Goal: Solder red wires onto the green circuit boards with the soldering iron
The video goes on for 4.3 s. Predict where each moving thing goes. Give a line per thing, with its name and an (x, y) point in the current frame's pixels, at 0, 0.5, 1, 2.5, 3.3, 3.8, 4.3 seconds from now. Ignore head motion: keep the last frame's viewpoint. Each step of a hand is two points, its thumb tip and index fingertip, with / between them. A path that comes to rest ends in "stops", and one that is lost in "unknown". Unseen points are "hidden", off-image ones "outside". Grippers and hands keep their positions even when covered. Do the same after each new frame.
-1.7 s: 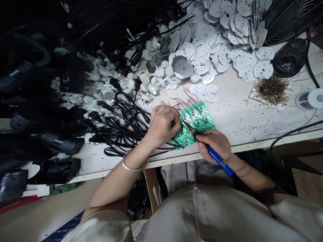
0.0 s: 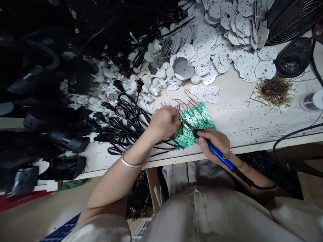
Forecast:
blue soldering iron: (215, 150) (227, 152) (229, 153) (198, 160) (223, 156) (236, 167) (226, 171)
bundled black power cord: (128, 149) (128, 149) (128, 149) (125, 158) (125, 156) (131, 153) (129, 153)
left hand: (176, 121)/(177, 125) (176, 121)/(177, 124) (177, 121)/(177, 124) (178, 149)/(180, 149) (182, 137)/(183, 139) (184, 133)/(184, 135) (185, 129)/(183, 133)
right hand: (200, 138)/(196, 135) (210, 140)/(211, 132) (212, 140)/(213, 131) (183, 147)/(183, 146) (208, 145)/(205, 140) (220, 156)/(214, 152) (209, 159)/(204, 157)

